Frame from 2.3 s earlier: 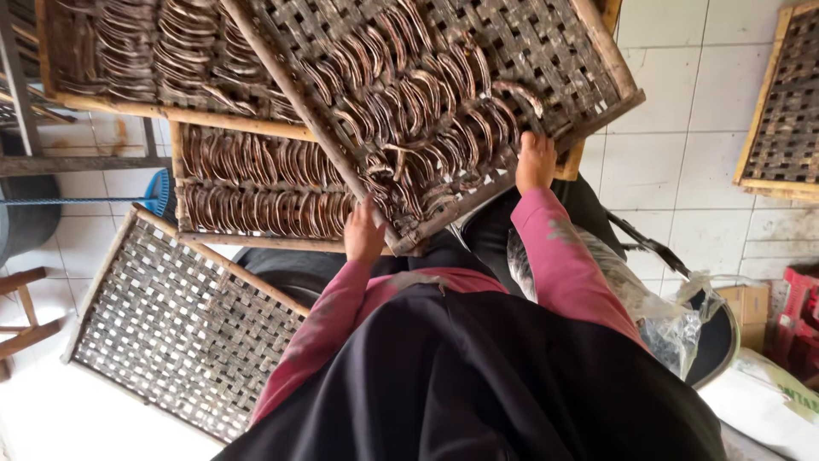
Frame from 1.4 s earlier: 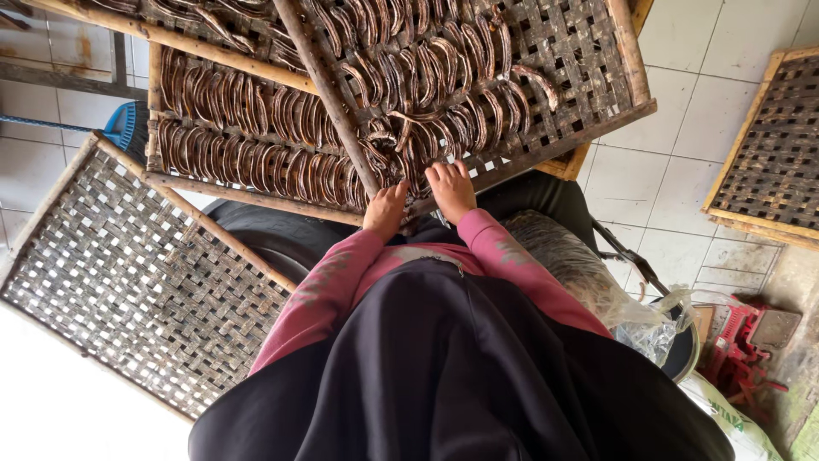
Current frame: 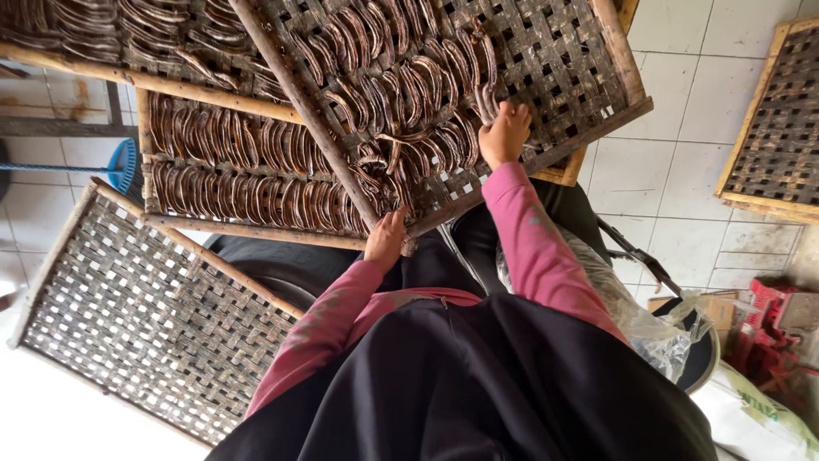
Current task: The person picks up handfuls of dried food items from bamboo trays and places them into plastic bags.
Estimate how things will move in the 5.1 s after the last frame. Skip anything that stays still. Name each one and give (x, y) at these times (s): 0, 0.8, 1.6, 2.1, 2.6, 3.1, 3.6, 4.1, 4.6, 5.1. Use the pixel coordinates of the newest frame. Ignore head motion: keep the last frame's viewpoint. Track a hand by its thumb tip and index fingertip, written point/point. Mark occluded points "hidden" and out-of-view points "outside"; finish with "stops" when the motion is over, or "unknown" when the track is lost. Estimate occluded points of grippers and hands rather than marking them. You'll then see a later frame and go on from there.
open clear plastic bag of dried strips: (614, 301) (614, 301) (614, 301) (705, 326) (694, 284) (681, 283) (650, 303) stops
handful of dried brown strips: (489, 113) (575, 251) (698, 317) hidden hidden hidden hidden hidden hidden hidden
handful of dried brown strips: (384, 173) (384, 173) (384, 173) (384, 173) (384, 173) (384, 173) (384, 173) (421, 166) (420, 161) (431, 160)
left hand: (403, 233)/(406, 205) (406, 190)/(417, 142) (435, 142)/(458, 126) (696, 350)/(740, 350) (694, 341)/(719, 327) (701, 363)/(733, 325) (536, 237)/(546, 221) (440, 187)/(397, 174) (428, 180)/(399, 167) (439, 181)/(413, 164)
right hand: (488, 124)/(499, 111) (571, 250)/(571, 234) (684, 339)/(691, 322) (757, 377)/(770, 371) (766, 414)/(784, 415) (753, 405)/(772, 402) (723, 398)/(734, 397) (455, 164)/(454, 146) (438, 135)/(450, 121) (454, 137)/(458, 135)

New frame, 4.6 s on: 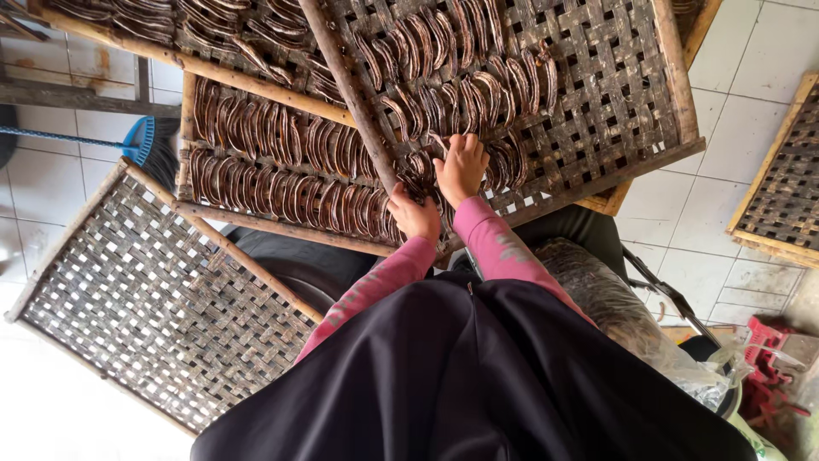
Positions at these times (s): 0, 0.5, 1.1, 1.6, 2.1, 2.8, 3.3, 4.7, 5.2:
open clear plastic bag of dried strips: (621, 320) (621, 320) (621, 320) (621, 320) (621, 320) (621, 320) (621, 320) (658, 306) (662, 312)
handful of dried brown strips: (420, 179) (431, 180) (427, 183) (438, 185) (455, 173) (434, 166) (449, 171) (695, 318) hidden
left hand: (426, 200)/(398, 185) (437, 202)/(412, 183) (424, 158)/(394, 155) (424, 176)/(401, 151) (431, 182)/(414, 153) (426, 181)/(412, 163) (444, 185)/(431, 165) (727, 295)/(731, 295) (773, 325)/(772, 325)
right hand: (439, 157)/(453, 144) (456, 160)/(459, 158) (456, 212)/(464, 202) (461, 201)/(473, 188) (481, 197)/(482, 186) (471, 167)/(476, 151) (495, 172)/(503, 153) (714, 337)/(751, 329) (694, 338)/(738, 327)

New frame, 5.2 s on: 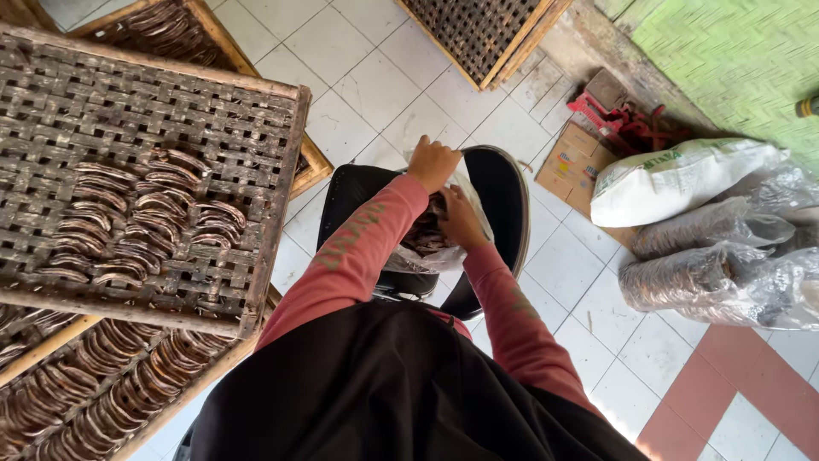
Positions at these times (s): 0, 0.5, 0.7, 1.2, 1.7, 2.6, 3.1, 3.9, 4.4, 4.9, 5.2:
open clear plastic bag of dried strips: (433, 220) (426, 210) (416, 220) (404, 242) (404, 242) (404, 242) (404, 242) (407, 228) (391, 255) (396, 262) (390, 262)
handful of dried brown strips: (219, 224) (219, 224) (219, 224) (227, 269) (195, 271) (172, 233) (436, 218) hidden hidden hidden hidden
left hand: (447, 161)/(449, 161) (352, 182)/(345, 163) (232, 272)/(212, 276) (230, 283)/(237, 243) (187, 275)/(209, 253) (189, 236)/(180, 221) (446, 218)/(451, 209) (460, 237)/(464, 215) (421, 253)/(427, 231) (419, 257)/(423, 237) (429, 258)/(429, 240)
right hand: (438, 219)/(441, 184) (430, 204)/(456, 178) (432, 217)/(438, 203) (269, 305)/(263, 285) (273, 293)/(275, 271) (254, 272)/(255, 255) (503, 237)/(508, 230) (483, 213)/(484, 210) (418, 282)/(423, 275) (399, 298)/(404, 284) (450, 283)/(467, 258)

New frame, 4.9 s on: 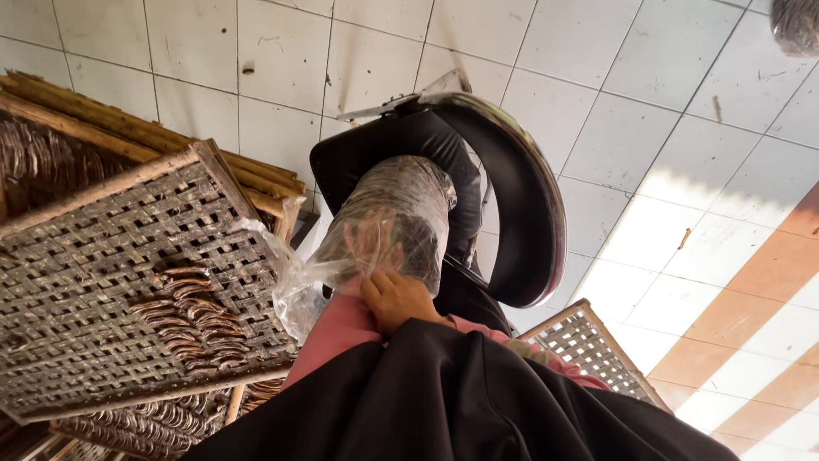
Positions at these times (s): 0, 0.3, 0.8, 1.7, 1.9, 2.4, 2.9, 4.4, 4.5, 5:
open clear plastic bag of dried strips: (377, 237) (366, 247) (412, 268) stops
handful of dried brown strips: (205, 318) (205, 318) (205, 318) (205, 318) (205, 318) (255, 321) (264, 312) (268, 312) (270, 312) (259, 329)
handful of dried brown strips: (173, 336) (173, 336) (173, 336) (173, 336) (173, 336) (173, 336) (173, 336) (238, 362) stops
left hand: (396, 222)/(389, 200) (408, 217)/(398, 198) (424, 315)/(420, 299) (279, 393)/(259, 420) (277, 396)/(261, 422) (278, 385)/(256, 399) (260, 394)/(247, 413) (251, 391)/(237, 405) (240, 400)/(232, 409) (232, 395)/(220, 411)
right hand: (369, 299)/(367, 284) (404, 270)/(410, 234) (437, 289)/(436, 272) (278, 452)/(270, 449) (268, 407)/(264, 403) (259, 383)/(242, 372) (266, 363)/(262, 366) (263, 364)/(253, 359) (264, 360)/(258, 359) (271, 380)/(273, 371)

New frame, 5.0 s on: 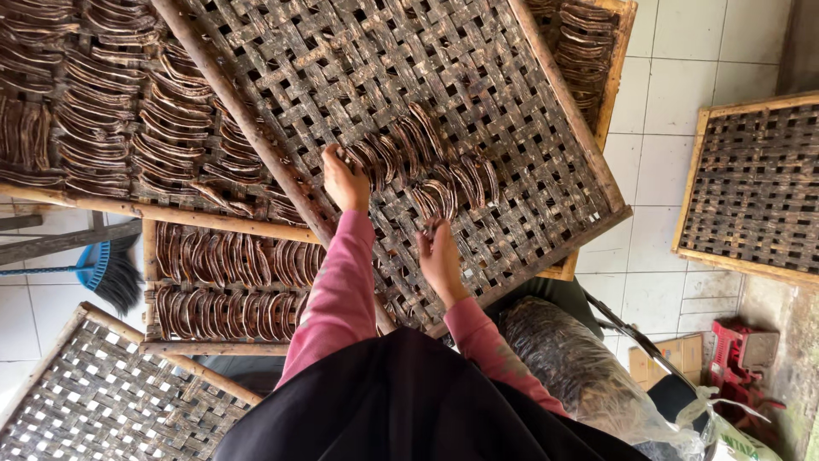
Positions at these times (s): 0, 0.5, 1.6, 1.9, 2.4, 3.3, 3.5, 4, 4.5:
handful of dried brown strips: (452, 195) (456, 188) (457, 191) (459, 194) (464, 195) (481, 189) (477, 193) (466, 149) (415, 144)
handful of dried brown strips: (384, 151) (390, 156) (394, 152) (398, 154) (404, 157) (415, 155) (419, 152) (413, 144) (325, 211)
left hand: (357, 162)/(333, 148) (362, 158)/(332, 136) (364, 153)/(348, 131) (378, 151)/(347, 131) (384, 158)/(366, 135) (431, 160)/(390, 125) (426, 157)/(386, 122) (404, 165)/(378, 137) (324, 198)/(305, 178)
right hand: (420, 234)/(427, 233) (423, 201)/(422, 194) (437, 201)/(434, 185) (427, 204)/(432, 195) (442, 198)/(451, 182) (479, 184)/(489, 171) (468, 183)/(481, 178) (463, 158)/(463, 139) (412, 157)/(429, 133)

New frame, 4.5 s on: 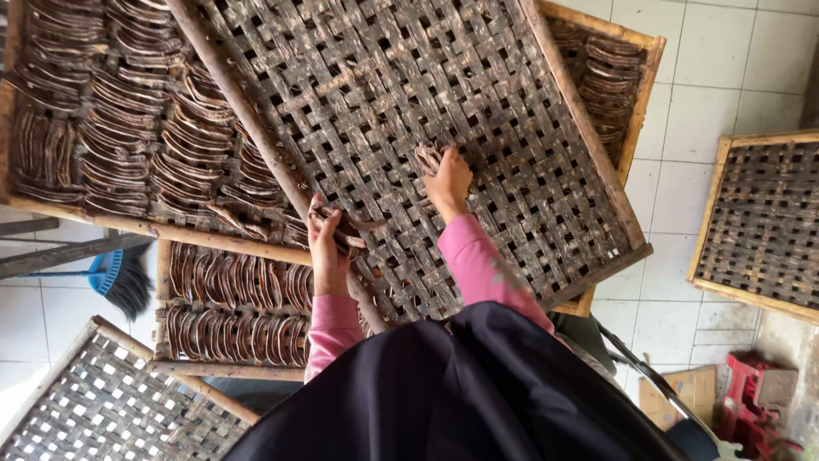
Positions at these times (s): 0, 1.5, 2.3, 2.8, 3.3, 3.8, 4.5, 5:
dark-framed woven bamboo tray: (403, 141) (403, 141) (403, 141) (403, 141) (403, 141) (403, 141) (428, 105) (456, 139)
open clear plastic bag of dried strips: (601, 382) (601, 382) (621, 385) (628, 389) (618, 392) (635, 394) (620, 400) (620, 400)
handful of dried brown strips: (433, 164) (669, 455) (660, 434) hidden hidden hidden hidden hidden
handful of dried brown strips: (339, 228) (670, 444) (660, 434) hidden hidden hidden hidden hidden
left hand: (340, 216)/(321, 194) (675, 433)/(711, 397) (649, 427)/(673, 400) (682, 432)/(698, 401) (659, 422)/(674, 406) (646, 435)/(671, 411) (365, 210)/(320, 215) (337, 184)/(303, 191)
right hand: (428, 176)/(447, 153) (634, 442)/(694, 421) (636, 439)/(669, 412) (669, 398)/(679, 388) (622, 370)/(647, 373) (623, 384)/(636, 385) (600, 352)/(604, 347) (515, 279)/(498, 279)

